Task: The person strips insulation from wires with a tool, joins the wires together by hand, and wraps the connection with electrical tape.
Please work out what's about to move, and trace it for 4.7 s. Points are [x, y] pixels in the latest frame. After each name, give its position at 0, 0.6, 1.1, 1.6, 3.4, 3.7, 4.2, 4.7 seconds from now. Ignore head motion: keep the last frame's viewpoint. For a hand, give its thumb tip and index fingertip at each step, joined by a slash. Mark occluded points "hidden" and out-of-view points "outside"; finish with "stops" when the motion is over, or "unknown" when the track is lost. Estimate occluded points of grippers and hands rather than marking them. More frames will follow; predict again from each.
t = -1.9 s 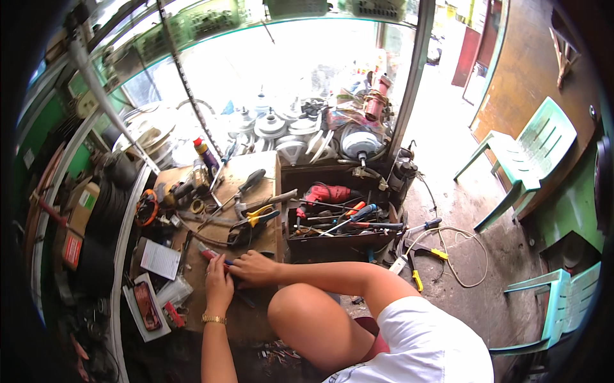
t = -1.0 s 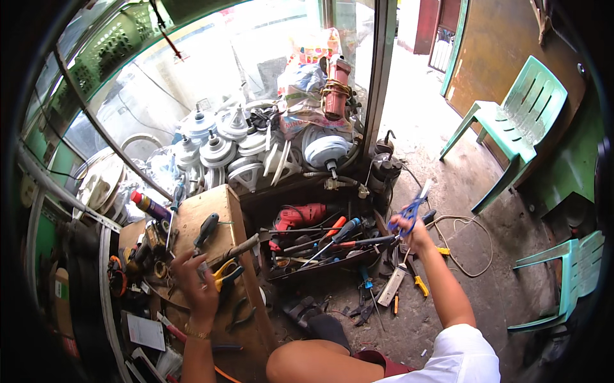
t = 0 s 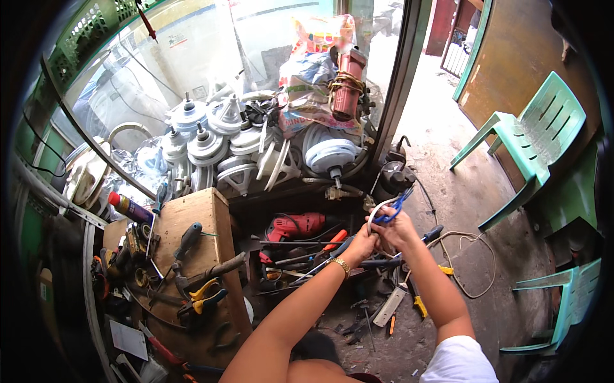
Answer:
blue-handled scissors: [393, 208] [423, 229] [402, 216] [404, 216] [189, 359] stops
white sheathed cable: [375, 211] [368, 231] [363, 242] [364, 240] hidden hidden outside outside
left hand: [380, 234]/[381, 223] [365, 231]/[363, 242] [361, 243]/[361, 252] [364, 244]/[361, 251] unknown
right hand: [385, 206]/[383, 207] [422, 238]/[418, 234] [404, 219]/[394, 221] [401, 226]/[402, 225] [177, 342]/[184, 330] outside outside outside

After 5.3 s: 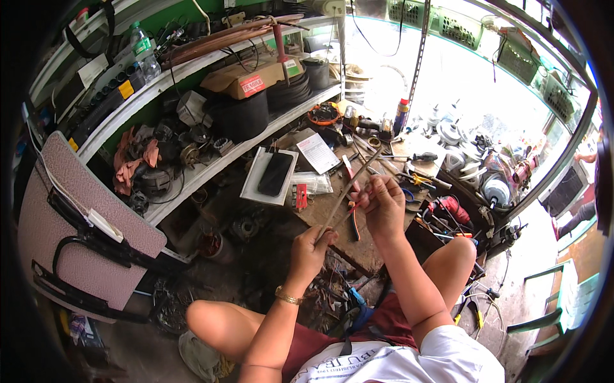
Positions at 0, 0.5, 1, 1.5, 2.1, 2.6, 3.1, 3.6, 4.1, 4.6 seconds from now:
white sheathed cable: [323, 228] [289, 232] [300, 237] [361, 232] [371, 226] [314, 245] [256, 228] [262, 240] [277, 242] [301, 238]
left hand: [331, 229]/[332, 231] [190, 233]/[189, 239] [194, 221]/[198, 227] [214, 217]/[217, 216] [359, 241]/[362, 237] [309, 250]/[313, 258] [216, 196]/[220, 197] [201, 221]/[201, 225] [215, 225]/[218, 232] [291, 232]/[294, 224]
right hand: [378, 179]/[373, 180] [400, 191]/[396, 197] [414, 193]/[407, 198] [425, 193]/[422, 199] [409, 185]/[407, 190] [465, 145]/[462, 153] [336, 258]/[328, 255] [361, 245]/[354, 246] [387, 229]/[386, 228] [305, 244]/[303, 238]

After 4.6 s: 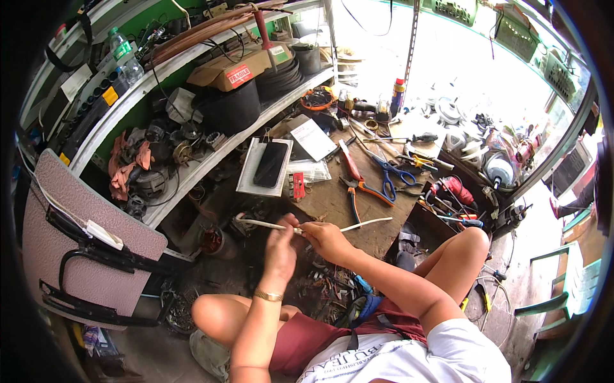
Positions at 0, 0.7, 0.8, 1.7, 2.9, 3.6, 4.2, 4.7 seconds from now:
white sheathed cable: [299, 231] [286, 221] [289, 221] [302, 228] [285, 227] [280, 232] [280, 229] [284, 250]
small dark cutting pliers: [411, 190] [404, 168] [405, 169] [387, 193] [303, 227] [330, 213] hidden hidden
left hand: [288, 226]/[291, 216] [278, 219]/[272, 207] [280, 219]/[274, 207] [294, 228]/[289, 218] [292, 232]/[281, 222] [285, 235]/[278, 225] [263, 225]/[270, 223] [261, 230]/[265, 231]
right hand: [303, 236]/[301, 230] [395, 187]/[398, 168] [396, 182]/[398, 164] [385, 209]/[383, 200] [308, 240]/[309, 219] [323, 221]/[325, 210] [295, 234]/[292, 232] [302, 263]/[302, 258]

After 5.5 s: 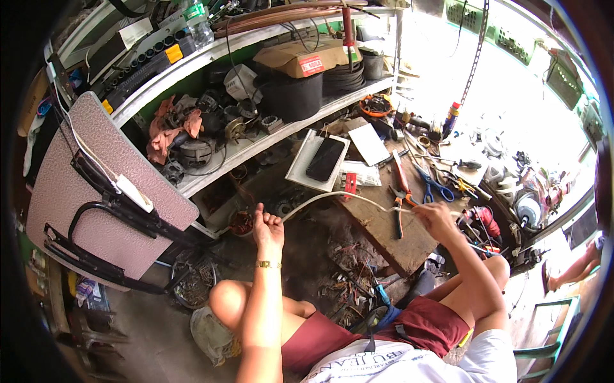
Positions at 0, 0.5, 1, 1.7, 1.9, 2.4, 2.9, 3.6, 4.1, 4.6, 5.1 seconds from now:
white sheathed cable: [326, 195] [346, 232] [328, 255] [282, 248] [283, 248] [347, 217] [348, 218] [382, 211] [378, 228] [284, 212] [314, 181]
thin red wire: hidden hidden hidden hidden hidden hidden hidden hidden hidden [497, 205] [511, 179]
left hand: [256, 209]/[260, 204] [338, 238]/[338, 235] [327, 226]/[332, 227] [229, 212]/[234, 211] [212, 221]/[216, 224] [344, 216]/[351, 215] [347, 210]/[348, 213] [370, 219]/[369, 228] [360, 235]/[354, 237] [249, 213]/[245, 214] [319, 140]/[321, 149]
right hand: [421, 216]/[414, 210] [369, 232]/[366, 225] [383, 207]/[382, 199] [330, 279]/[325, 273] [359, 260]/[355, 252] [373, 225]/[367, 209] [390, 204]/[386, 200] [444, 148]/[440, 153] [482, 142]/[483, 142] [568, 180]/[568, 180] [550, 138]/[546, 138]

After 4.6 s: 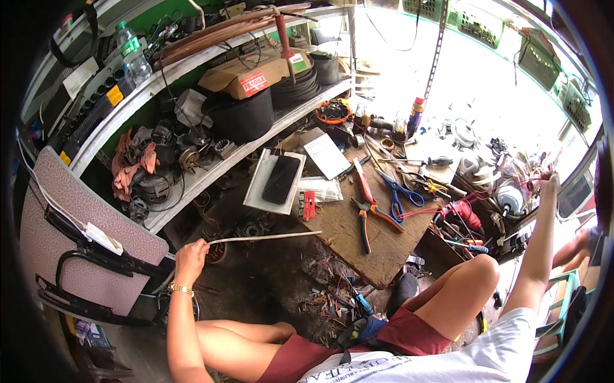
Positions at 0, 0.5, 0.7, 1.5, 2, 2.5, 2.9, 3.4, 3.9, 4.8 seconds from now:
white sheathed cable: [245, 238] [264, 209] [299, 156] [365, 115] stops
thin red wire: [470, 198] [482, 178] [486, 185] [385, 176] [290, 256] [338, 208] [338, 209] [349, 205] [347, 199] [341, 203]
left hand: [208, 246]/[205, 247] [256, 172]/[259, 181] [306, 99]/[310, 103] [358, 190]/[362, 200] [297, 210]/[309, 211] [332, 224]/[340, 225] [323, 227]/[332, 232] [344, 239]/[341, 237] [330, 227]/[330, 224] [326, 235]/[332, 236]
right hand: [546, 163]/[546, 164] [524, 129]/[519, 130] [517, 140]/[513, 142] [504, 100]/[502, 105] outside/[464, 5] [342, 206]/[332, 214] [359, 179]/[351, 186] [354, 176]/[349, 183] [365, 163]/[358, 168] [359, 164]/[348, 166]

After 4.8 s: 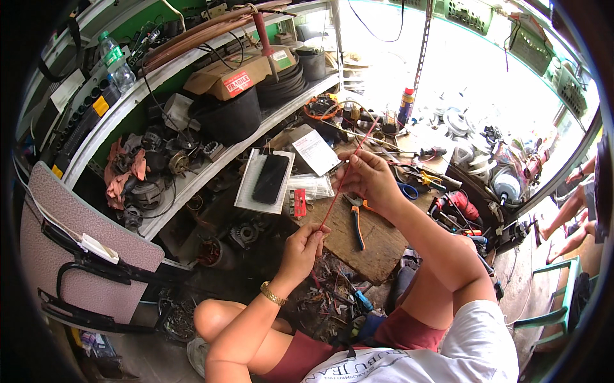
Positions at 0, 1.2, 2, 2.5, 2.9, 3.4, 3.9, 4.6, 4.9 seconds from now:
thin red wire: [335, 199] [314, 200] [344, 206] [342, 208] [341, 208] [342, 208] [342, 211] [340, 219] [342, 220]
red utility knife: hidden [361, 207] [332, 237] [328, 240] [328, 238] [331, 236] [339, 227] [349, 222] [380, 203]
left hand: [321, 232]/[328, 233] [309, 229]/[310, 228] [322, 239]/[322, 240] [320, 241]/[315, 245] [318, 244]/[314, 245] [318, 246]/[317, 245] [316, 249]/[316, 249] [316, 254]/[317, 254] [312, 261]/[313, 262]
right hand: [352, 158]/[341, 161] [357, 190]/[350, 188] [329, 235]/[322, 221] [324, 238]/[320, 228] [325, 233]/[323, 228] [328, 230]/[327, 227] [336, 217]/[336, 218] [345, 214]/[346, 212] [373, 180]/[372, 183]

